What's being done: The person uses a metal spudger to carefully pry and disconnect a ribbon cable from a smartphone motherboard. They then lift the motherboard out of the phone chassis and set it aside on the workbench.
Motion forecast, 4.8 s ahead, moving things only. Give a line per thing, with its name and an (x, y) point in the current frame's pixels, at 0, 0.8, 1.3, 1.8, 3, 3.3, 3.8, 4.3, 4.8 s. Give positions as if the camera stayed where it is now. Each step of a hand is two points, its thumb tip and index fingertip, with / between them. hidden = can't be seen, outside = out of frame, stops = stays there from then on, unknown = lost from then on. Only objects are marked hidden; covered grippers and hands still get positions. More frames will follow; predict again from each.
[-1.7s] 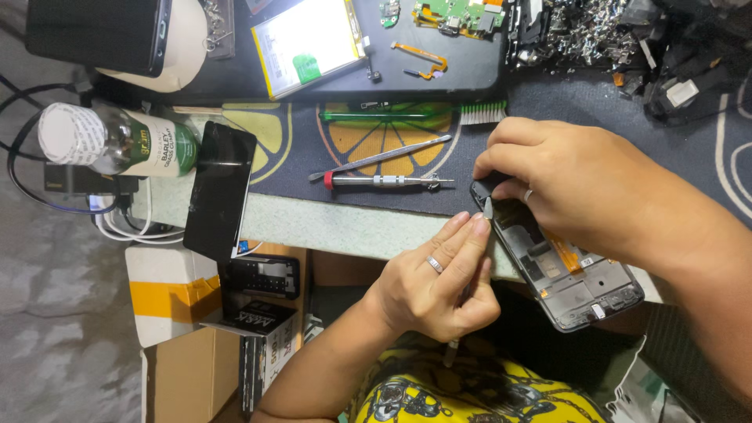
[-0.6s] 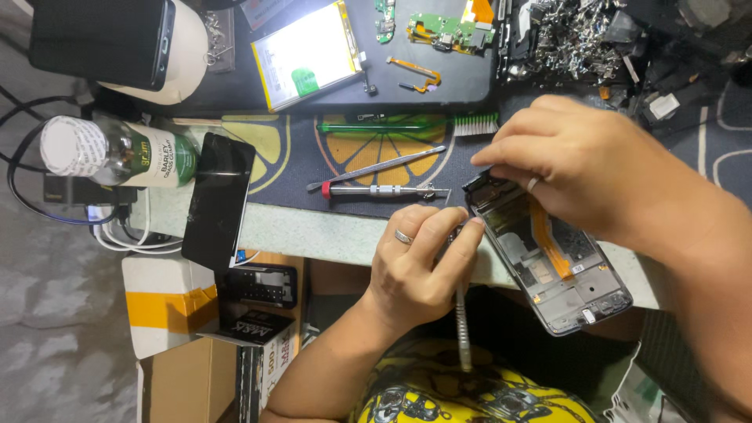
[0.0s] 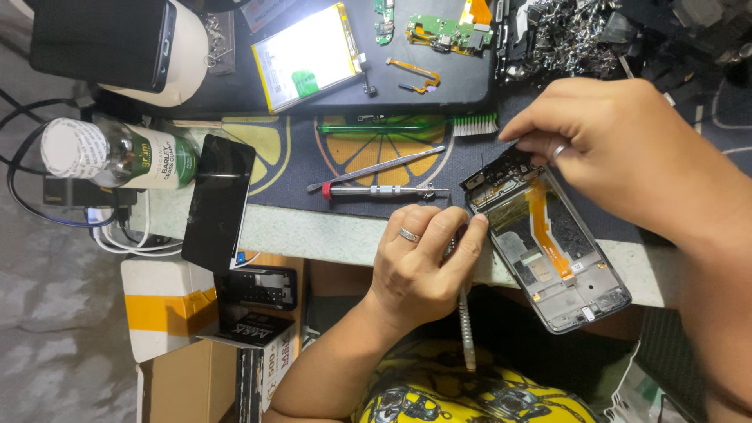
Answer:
open smartphone chassis: (549, 246) (554, 245) (552, 243) (549, 242) (555, 245) (553, 245) (560, 224) stops
silver metal blade spudger: (462, 288) (462, 288) (464, 287) (461, 288) (466, 289) (466, 289) (476, 298) (402, 256) (426, 240)
black plastic speaker cover: (493, 168) (498, 163) (498, 163) (498, 163) (500, 182) (503, 167) (541, 83) (504, 140) (488, 148)
thin black antenna cable: hidden (575, 132) hidden hidden hidden hidden (557, 125) stops
left hand: (470, 248)/(481, 213) (472, 247)/(482, 214) (472, 244)/(481, 212) (469, 245)/(481, 212) (479, 252)/(486, 213) (475, 252)/(487, 211) (479, 254)/(492, 226) (466, 175)/(442, 152) (466, 153)/(457, 129)
right hand: (534, 145)/(514, 129) (632, 76)/(623, 81) (706, 41)/(697, 48) (688, 38)/(683, 40) (543, 167)/(525, 152) (536, 159)/(526, 146) (569, 90)/(569, 73) (539, 121)/(512, 119) (527, 155)/(508, 146)

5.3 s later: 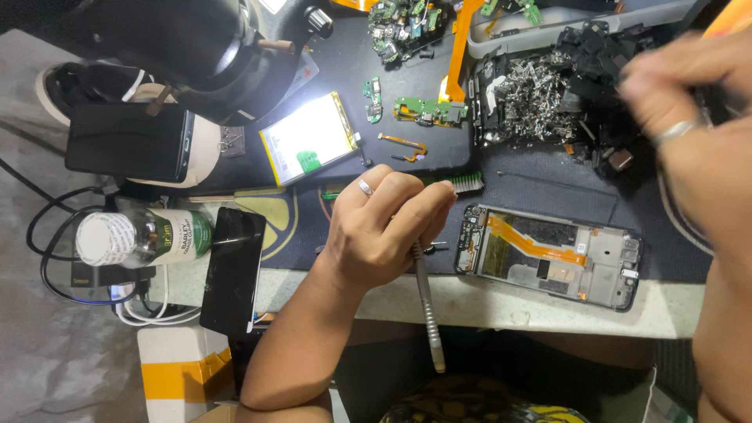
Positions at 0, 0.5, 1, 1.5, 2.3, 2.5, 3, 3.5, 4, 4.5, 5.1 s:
open smartphone chassis: (549, 257) (549, 257) (549, 257) (549, 257) (549, 257) (549, 257) (545, 250) (523, 263) stops
silver metal blade spudger: (423, 280) (426, 278) (427, 277) (424, 279) (420, 278) (421, 278) (383, 285) (394, 328) (417, 336) (442, 353) (455, 353)
black plastic speaker cover: (629, 76) (613, 50) hidden hidden hidden hidden hidden hidden hidden hidden hidden
left hand: (444, 195)/(447, 186) (448, 200)/(448, 190) (445, 192)/(444, 181) (448, 192)/(445, 182) (446, 191)/(440, 183) (446, 191)/(441, 185) (439, 241)/(424, 225) (451, 302)/(439, 290) (464, 310)/(457, 302) (468, 321)/(464, 318) (473, 324)/(462, 334)
right hand: (608, 101)/(614, 77) (646, 90)/(644, 75) (602, 139)/(599, 130) (560, 187)/(556, 170) (568, 200)/(569, 175) (567, 207)/(569, 185) (547, 215)/(548, 212) (524, 223)/(525, 223) stops

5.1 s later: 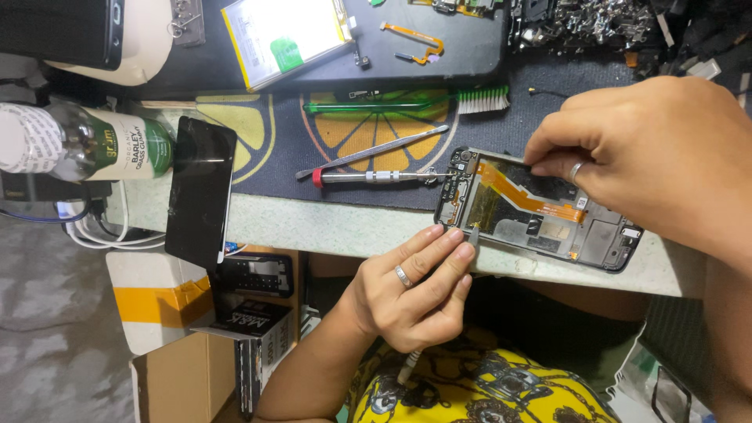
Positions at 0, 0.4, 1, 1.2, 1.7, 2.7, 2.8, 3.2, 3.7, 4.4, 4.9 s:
silver metal blade spudger: (439, 305) (441, 305) (439, 306) (437, 308) (438, 300) (428, 306) (430, 304) (411, 294) (415, 297) (412, 295) (418, 299)
left hand: (464, 276)/(450, 285) (466, 277)/(453, 287) (458, 278)/(449, 285) (462, 289)/(446, 290) (454, 290)/(443, 286) (462, 269)/(449, 276) (458, 271)/(454, 273) (464, 266)/(457, 255) (467, 270)/(457, 259) (464, 263)/(452, 252) (460, 265)/(456, 258)
right hand: (543, 166)/(540, 157) (543, 165)/(541, 158) (561, 158)/(544, 158) (562, 164)/(543, 162) (524, 200)/(512, 183) (501, 238)/(499, 207) (502, 235)/(497, 206) (494, 231)/(474, 214) (509, 223)/(483, 214) (535, 203)/(489, 199) (513, 227)/(477, 204)

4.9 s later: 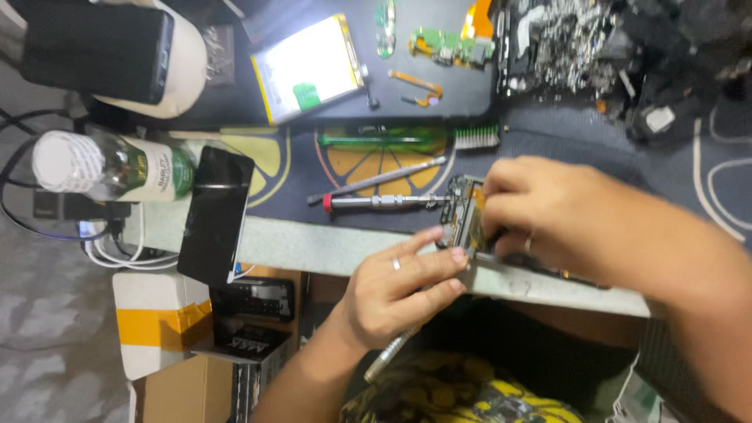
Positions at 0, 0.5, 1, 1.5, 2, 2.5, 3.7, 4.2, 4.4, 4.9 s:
silver metal blade spudger: (421, 317) (412, 307) (430, 316) (432, 316) (431, 315) (429, 314) (430, 306) (432, 308) stops
translucent yellow tape strip: (477, 229) hidden hidden hidden (482, 212) (480, 210) (499, 179) (504, 182) (507, 185) (508, 187)
left hand: (458, 285)/(455, 278) (470, 277)/(447, 263) (469, 272)/(455, 265) (457, 276)/(455, 264) (456, 272)/(453, 265) (457, 271)/(452, 265) (462, 272)/(450, 272) (465, 268)/(451, 270) stops
right hand: (506, 250)/(473, 229) (482, 255)/(486, 231) (477, 254)/(478, 231) (487, 250)/(486, 234) (498, 236)/(498, 212) (504, 250)/(475, 232) (542, 165)/(522, 150) (556, 180)/(524, 169) (557, 183)/(530, 171) (540, 179)/(532, 170)

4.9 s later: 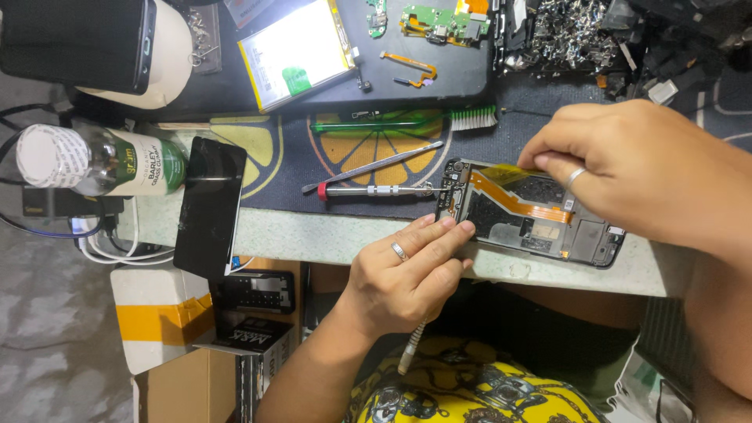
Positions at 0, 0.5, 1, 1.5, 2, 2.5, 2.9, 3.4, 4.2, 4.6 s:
silver metal blade spudger: (432, 298) (429, 300) (428, 297) (430, 299) (402, 292) (382, 245) (410, 249) (425, 251) (429, 245) (432, 251)
translucent yellow tape strip: (505, 174) (480, 210) (473, 205) (497, 163) (501, 157) (498, 162) (483, 169) stops
left hand: (465, 257)/(451, 260) (465, 260)/(449, 261) (466, 261)/(452, 258) (466, 257)/(454, 253) (449, 258)/(443, 246) (429, 221)/(420, 205) (447, 209)/(434, 197) (454, 208)/(441, 196) (457, 203)/(443, 194) (461, 213)/(453, 201)
right hand: (537, 165)/(529, 156) (560, 199)/(558, 179) (490, 242)/(499, 215) (522, 155)/(534, 138) (523, 144)/(531, 145) (520, 150)/(513, 139) (501, 174)/(501, 155) (502, 171)/(499, 153) (502, 168)/(494, 154) (511, 172)/(488, 157)

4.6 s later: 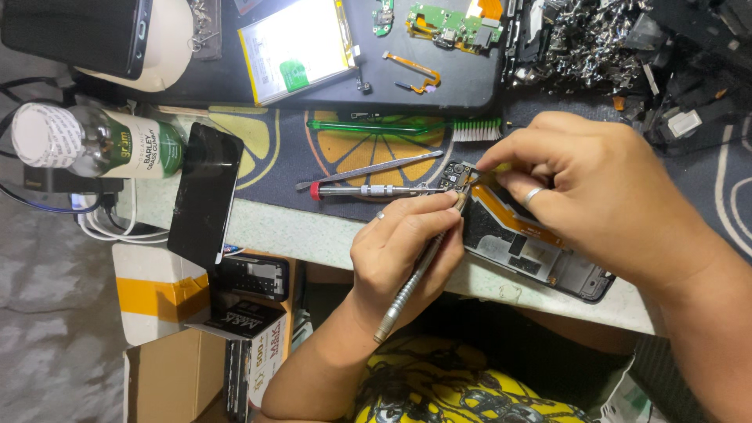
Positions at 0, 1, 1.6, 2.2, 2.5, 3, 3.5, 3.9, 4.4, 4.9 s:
silver metal blade spudger: (425, 260) (414, 254) (418, 260) (415, 267) (416, 265) (412, 291) (539, 325) (584, 302) (589, 299) (564, 272)
left hand: (459, 223)/(450, 211) (450, 220)/(440, 207) (455, 225)/(444, 213) (452, 230)/(442, 222) (452, 228)/(440, 222) (456, 243)/(445, 239) (565, 278)/(537, 241) (561, 270)/(551, 273) (566, 267)/(555, 276) (540, 257)/(531, 253)
right hand: (516, 183)/(493, 166) (512, 183)/(494, 164) (505, 181)/(491, 164) (533, 191)/(485, 189) (525, 190)/(477, 179) (514, 197)/(472, 185) (531, 200)/(471, 188) (522, 200)/(474, 192) (523, 198)/(471, 191) (510, 206)/(477, 190)

